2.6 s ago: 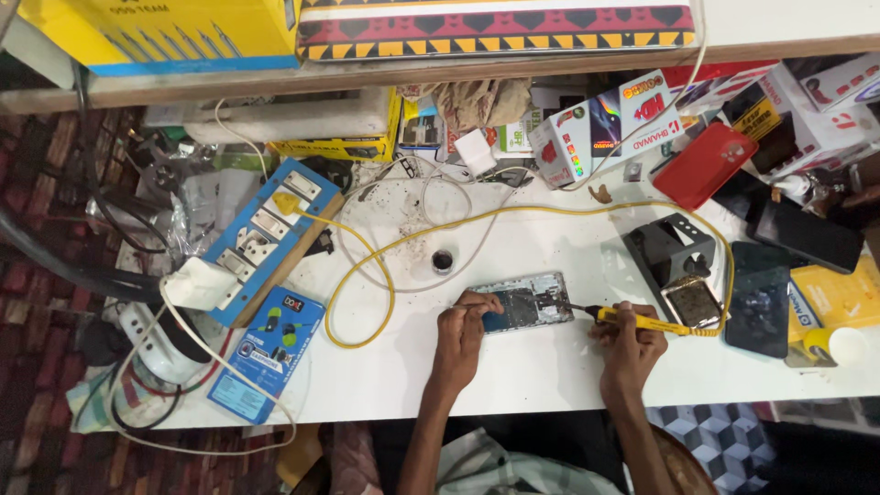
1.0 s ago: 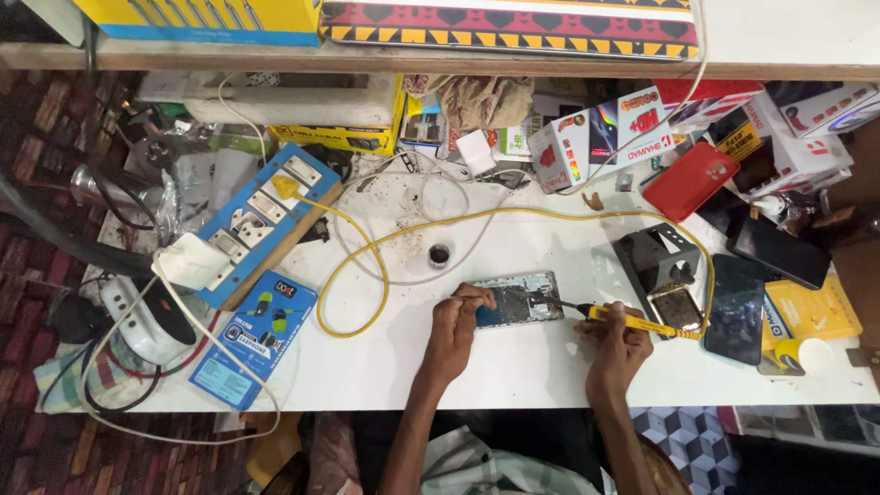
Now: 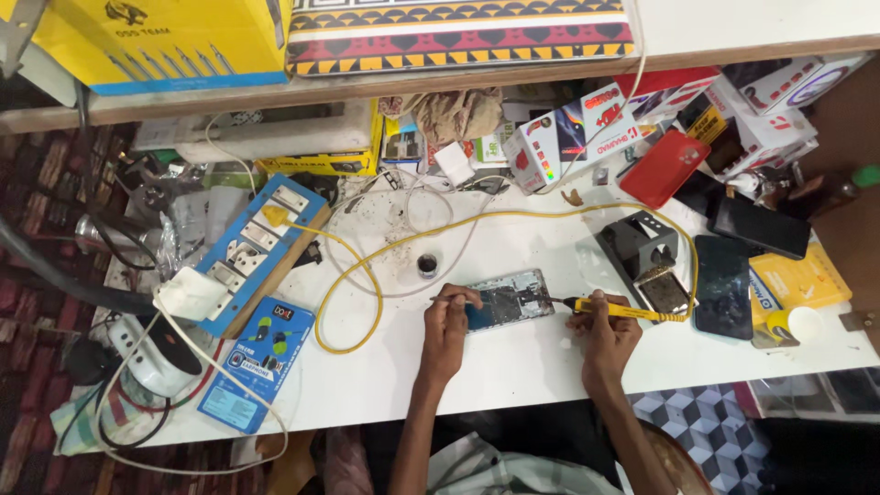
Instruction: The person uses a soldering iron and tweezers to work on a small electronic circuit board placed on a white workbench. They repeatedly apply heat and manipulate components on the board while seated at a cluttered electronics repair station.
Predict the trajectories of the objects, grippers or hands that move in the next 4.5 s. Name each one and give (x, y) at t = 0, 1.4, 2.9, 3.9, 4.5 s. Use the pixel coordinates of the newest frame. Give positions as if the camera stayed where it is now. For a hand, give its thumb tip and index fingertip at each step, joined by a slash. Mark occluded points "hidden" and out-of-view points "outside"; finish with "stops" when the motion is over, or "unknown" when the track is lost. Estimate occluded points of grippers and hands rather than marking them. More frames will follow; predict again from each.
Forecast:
yellow soldering iron: (609, 308) (638, 302) (603, 294) stops
right hand: (599, 294)/(589, 302) (633, 288)/(615, 294) (599, 280)/(581, 291) stops

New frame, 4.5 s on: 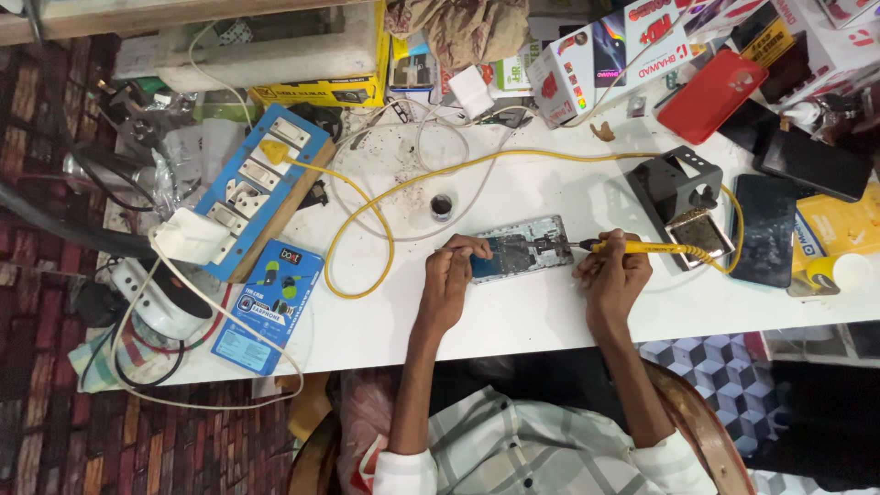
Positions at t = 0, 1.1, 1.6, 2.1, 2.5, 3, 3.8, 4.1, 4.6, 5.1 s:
yellow soldering iron: (624, 246) (621, 248) (621, 250) (630, 251) (633, 258) (623, 257) stops
right hand: (621, 230)/(602, 240) (617, 233)/(599, 241) (619, 234)/(599, 244) (627, 238)/(608, 245) (628, 244)/(618, 250) (617, 248)/(610, 250) (606, 246)/(609, 251) (604, 250)/(609, 253) (607, 258)/(607, 255) (606, 249)/(602, 253)

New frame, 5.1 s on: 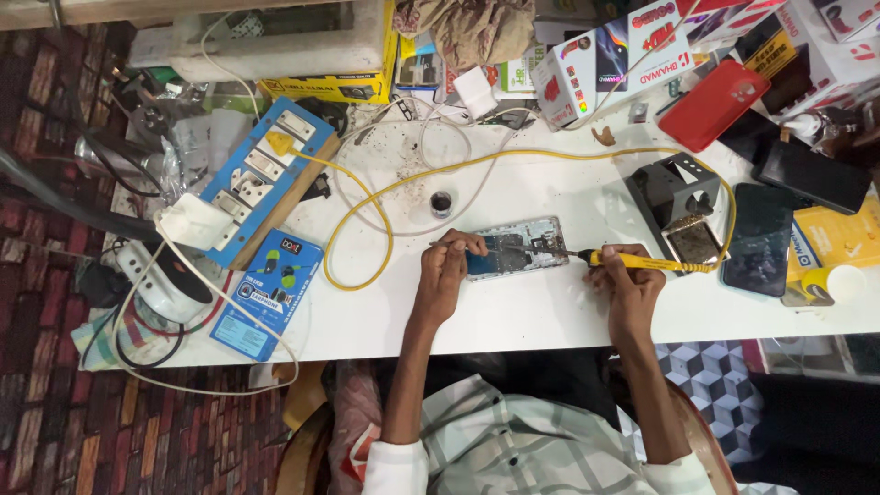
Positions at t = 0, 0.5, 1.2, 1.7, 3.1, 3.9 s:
right hand: (608, 249)/(604, 253) (613, 253)/(613, 255) (618, 253)/(621, 263) (628, 253)/(624, 257) (605, 257)/(604, 260) (608, 271)/(615, 273)

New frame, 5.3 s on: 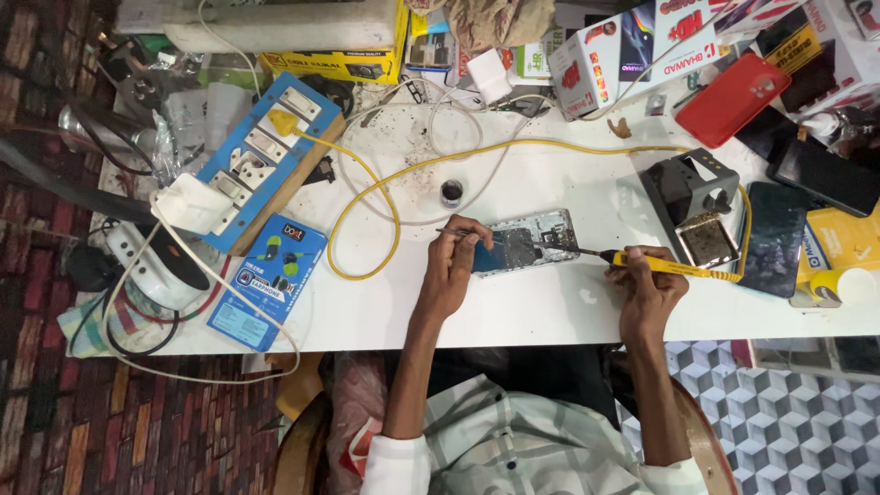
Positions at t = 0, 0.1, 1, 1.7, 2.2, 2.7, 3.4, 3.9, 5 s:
yellow soldering iron: (645, 261) (642, 261) (657, 268) (653, 253) (669, 261) (662, 267) (647, 260) stops
metal tweezers: (457, 231) (456, 230) (456, 230) (465, 236) (456, 238) (465, 240) (472, 242) (476, 247) hidden
left hand: (475, 233)/(485, 236) (475, 232)/(484, 236) (472, 233)/(480, 236) (485, 238)/(496, 244) (477, 238)/(490, 246) (469, 233)/(477, 220) (472, 233)/(482, 227) (462, 235)/(475, 227) (465, 268)/(488, 239)
right hand: (635, 250)/(630, 250) (628, 251)/(624, 252) (650, 256)/(640, 257) (627, 246)/(631, 231) (672, 251)/(652, 249) (655, 251)/(641, 248) (637, 244)/(621, 249) stops

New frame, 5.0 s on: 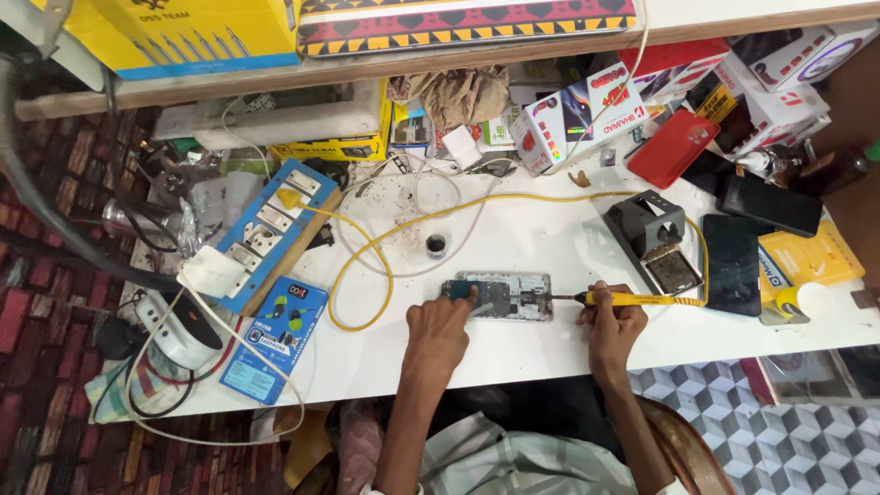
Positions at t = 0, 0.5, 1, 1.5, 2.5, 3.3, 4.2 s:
left hand: (452, 324)/(472, 295) (463, 328)/(444, 280) (455, 318)/(450, 282) (449, 315)/(445, 276) (468, 321)/(456, 283) (468, 303)/(469, 270) (495, 322)/(470, 281)
right hand: (603, 283)/(588, 293) (611, 283)/(596, 293) (613, 281)/(600, 292) stops

